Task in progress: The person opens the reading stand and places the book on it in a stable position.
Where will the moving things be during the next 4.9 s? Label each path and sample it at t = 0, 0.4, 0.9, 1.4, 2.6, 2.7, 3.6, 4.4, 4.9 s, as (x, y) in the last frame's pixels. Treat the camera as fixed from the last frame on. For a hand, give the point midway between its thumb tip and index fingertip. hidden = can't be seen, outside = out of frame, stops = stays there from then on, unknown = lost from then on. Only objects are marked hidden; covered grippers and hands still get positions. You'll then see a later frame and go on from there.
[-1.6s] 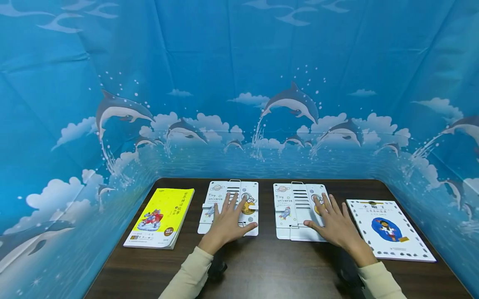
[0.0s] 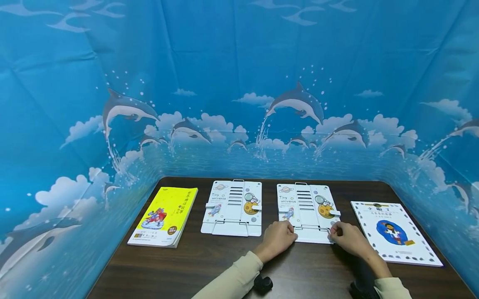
left hand: (288, 234) (288, 234) (290, 235) (291, 237) (277, 205) (276, 204) (274, 204) (274, 200) (276, 193)
right hand: (325, 235) (326, 236) (327, 238) (327, 238) (335, 208) (336, 206) (332, 206) (334, 203) (334, 194)

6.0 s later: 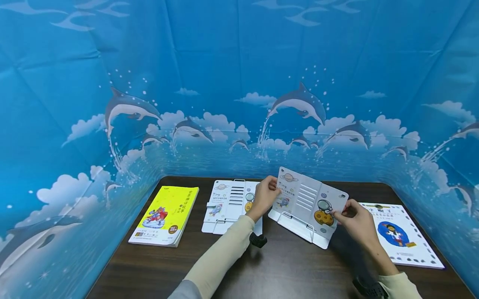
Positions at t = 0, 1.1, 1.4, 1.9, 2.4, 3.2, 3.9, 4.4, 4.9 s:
white metal reading stand with space cartoons: (305, 208) (287, 211) (286, 210) (286, 209) (286, 209) (286, 212) (291, 209) (300, 203) (303, 201)
left hand: (275, 186) (276, 174) (280, 173) (274, 181) (275, 209) (278, 213) (280, 211) (276, 199) (273, 183)
right hand: (331, 212) (282, 225) (278, 225) (278, 225) (277, 224) (290, 176) (288, 170) (313, 172) (328, 181)

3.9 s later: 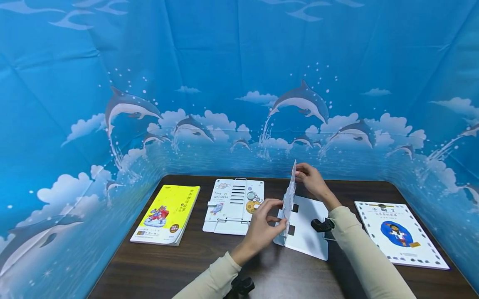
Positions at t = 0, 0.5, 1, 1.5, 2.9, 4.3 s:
white metal reading stand with space cartoons: (292, 209) (302, 204) (305, 202) stops
left hand: (280, 212) (277, 199) (274, 183) (274, 177) stops
right hand: (290, 169) (316, 172) (331, 181) (335, 183) (311, 281) (312, 227)

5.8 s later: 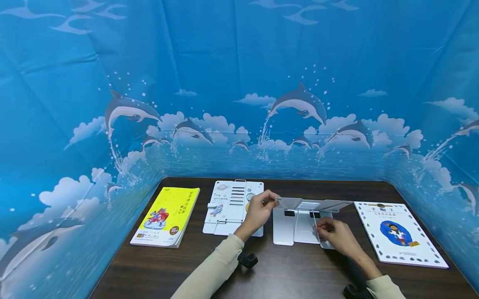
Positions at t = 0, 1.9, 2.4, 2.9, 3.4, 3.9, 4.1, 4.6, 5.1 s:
white metal reading stand with space cartoons: (308, 213) (309, 206) (305, 204) (304, 204) (305, 205) (305, 206) (305, 206) (307, 210) (309, 208)
left hand: (274, 201) (291, 218) (306, 225) (306, 222) (289, 200) (287, 189) (287, 189) (285, 184) (282, 183)
right hand: (312, 228) (319, 176) unknown

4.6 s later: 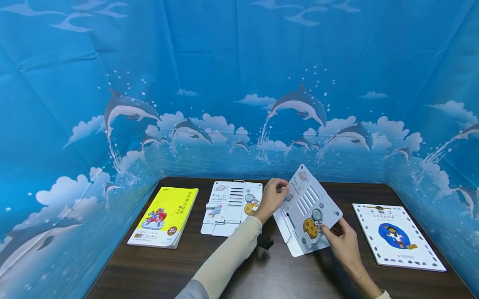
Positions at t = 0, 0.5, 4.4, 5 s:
white metal reading stand with space cartoons: (305, 212) (308, 210) (302, 189) (302, 189)
white book with blue circle on cover: (395, 236) (395, 236) (360, 248) (359, 242)
left hand: (284, 186) (281, 184) (329, 242) (326, 238)
right hand: (319, 218) (330, 212) unknown

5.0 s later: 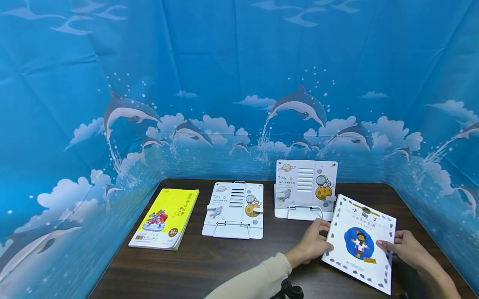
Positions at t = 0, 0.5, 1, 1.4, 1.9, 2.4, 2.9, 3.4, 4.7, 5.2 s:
white book with blue circle on cover: (361, 243) (348, 220) (332, 202) (320, 187) (311, 173) (309, 169) (307, 177) (306, 184) stops
left hand: (328, 238) (315, 221) (304, 200) (293, 186) (285, 174) (282, 170) (281, 176) (278, 183) (263, 188) (233, 200)

